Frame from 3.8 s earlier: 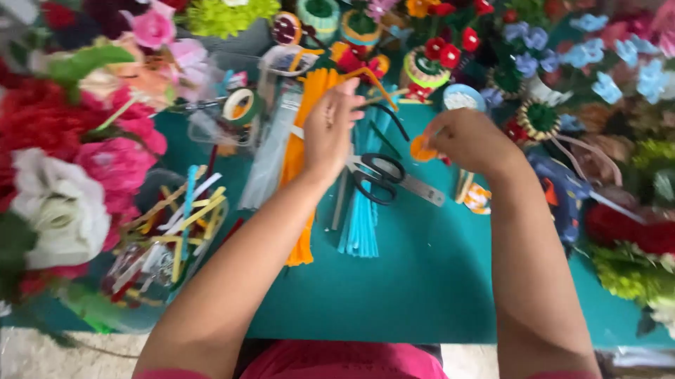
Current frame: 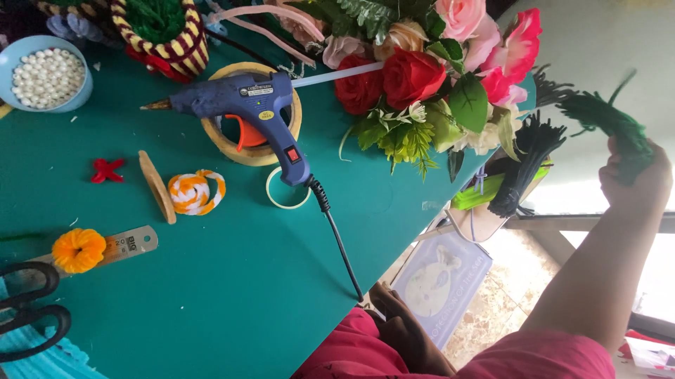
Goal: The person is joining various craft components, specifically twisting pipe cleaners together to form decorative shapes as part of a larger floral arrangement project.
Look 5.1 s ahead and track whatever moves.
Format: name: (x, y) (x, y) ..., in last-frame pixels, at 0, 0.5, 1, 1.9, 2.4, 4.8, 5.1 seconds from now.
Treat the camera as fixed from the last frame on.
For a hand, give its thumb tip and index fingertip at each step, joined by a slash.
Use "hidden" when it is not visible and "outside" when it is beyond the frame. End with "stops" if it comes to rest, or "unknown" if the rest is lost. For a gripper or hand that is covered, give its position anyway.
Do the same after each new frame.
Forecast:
bundle of dark green pipe cleaners: (615, 128) (672, 150) (528, 136) outside outside hidden hidden
right hand: (642, 144)/(628, 134) outside (469, 139)/(532, 30) outside outside unknown

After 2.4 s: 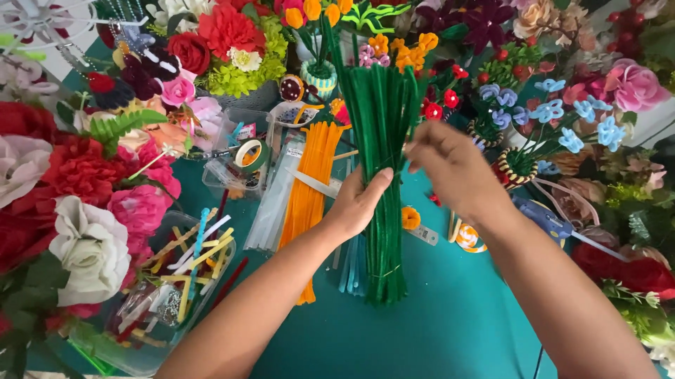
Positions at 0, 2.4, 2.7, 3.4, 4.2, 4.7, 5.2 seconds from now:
single dark green pipe cleaner: hidden hidden hidden (403, 175) (388, 175) (411, 173) (431, 164)

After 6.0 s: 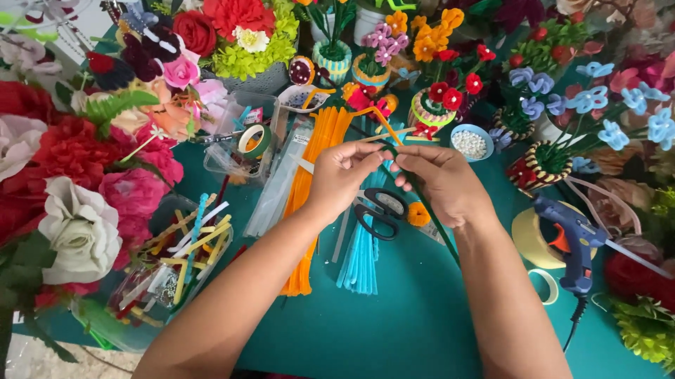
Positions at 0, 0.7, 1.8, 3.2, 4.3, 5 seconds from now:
single dark green pipe cleaner: (425, 203) (382, 154) (381, 164) (381, 160) (366, 253) (384, 257)
left hand: (384, 156)/(387, 149) (377, 153)/(379, 142) (374, 150)/(377, 144) (380, 154)/(382, 149) (390, 178)/(393, 187) (391, 178)/(393, 187)
right hand: (401, 162)/(390, 151) (384, 162)/(384, 146) (385, 155)/(386, 152) (387, 159)/(384, 148) (402, 171)/(390, 162) (405, 176)/(402, 172)

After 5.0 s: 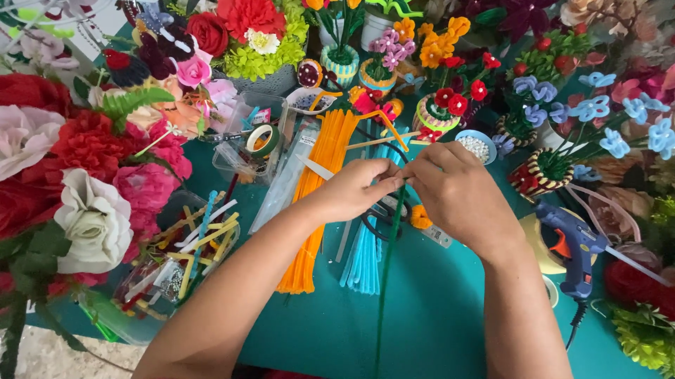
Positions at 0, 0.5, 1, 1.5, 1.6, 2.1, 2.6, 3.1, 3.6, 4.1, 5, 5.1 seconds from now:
single dark green pipe cleaner: (388, 258) (373, 250) (371, 246) (364, 239) (365, 242) (369, 246) (369, 239) (376, 245) (388, 167) (412, 208) (387, 213) (388, 214)
left hand: (397, 181)/(398, 190) (405, 173)/(409, 179) (405, 167)/(412, 171) (393, 155)/(398, 167) (395, 158)/(400, 170) (403, 167)/(401, 181) (394, 157)/(396, 169) (398, 164)/(401, 157) (386, 148)/(387, 142) (372, 138)/(379, 133) (385, 152)/(390, 143) (388, 155)/(391, 143)
right hand: (410, 179)/(408, 174) (413, 169)/(412, 169) (419, 164)/(416, 166) (414, 159)/(413, 140) (410, 160)/(407, 145) (411, 162)/(412, 162) (411, 148)/(408, 148) (407, 158)/(407, 156) (396, 164)/(389, 174) (398, 155)/(387, 155) (391, 159)/(398, 148) (392, 160)/(398, 149)

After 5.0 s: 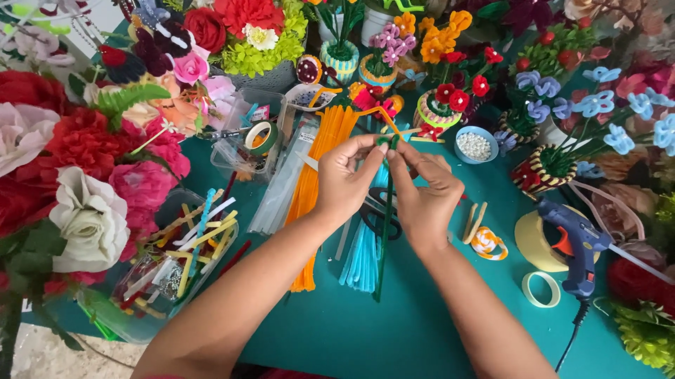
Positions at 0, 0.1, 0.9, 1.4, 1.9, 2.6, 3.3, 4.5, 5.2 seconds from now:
single dark green pipe cleaner: (387, 211) (388, 211) (379, 213) (378, 215) (375, 213) (366, 216) (363, 222) (367, 212) (377, 216)
left hand: (385, 148)/(391, 140) (389, 151)/(391, 139) (386, 149)/(391, 141) (395, 153)/(400, 146) (398, 154)/(399, 143) (394, 161)/(396, 148) (396, 160)/(400, 151) (394, 154)/(398, 145) (390, 152)/(393, 145)
right hand: (391, 156)/(399, 144) (392, 157)/(399, 146) (405, 142)/(408, 133) (407, 139)/(401, 139) (408, 142)/(402, 146) (411, 154)/(401, 149) (407, 165)/(400, 168) (410, 153)/(406, 159) (404, 149)/(403, 150)

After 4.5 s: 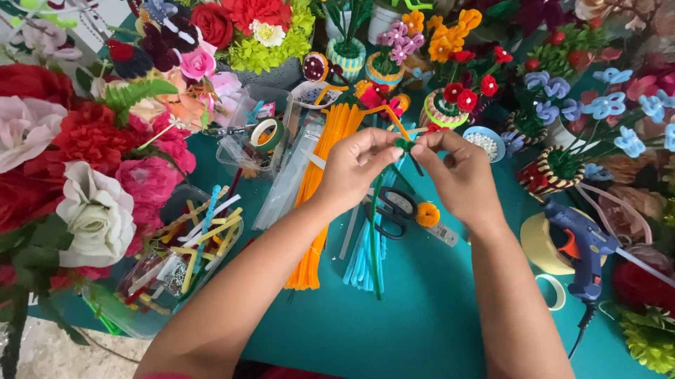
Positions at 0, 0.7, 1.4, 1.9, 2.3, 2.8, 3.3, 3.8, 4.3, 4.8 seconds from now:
single dark green pipe cleaner: (372, 211) (382, 215) (402, 196) (401, 185) (381, 187) (393, 186) (391, 194) (399, 187) (402, 190) (398, 184)
left hand: (401, 153)/(404, 144) (396, 150)/(399, 143) (385, 138)/(388, 132) (376, 132)/(377, 125) (383, 136)/(385, 131) (393, 148)/(395, 139) (395, 150)/(398, 142) (403, 152)/(403, 142) (407, 157)/(406, 144) (397, 146)/(397, 138)
right hand: (416, 152)/(413, 158) (410, 148)/(409, 149) (395, 154)/(398, 150) (393, 158)/(383, 160) (398, 154)/(400, 135) (402, 153)/(406, 145) (397, 152)/(400, 145) (406, 144)/(409, 138) (408, 145)/(407, 142) (406, 144)/(410, 137)

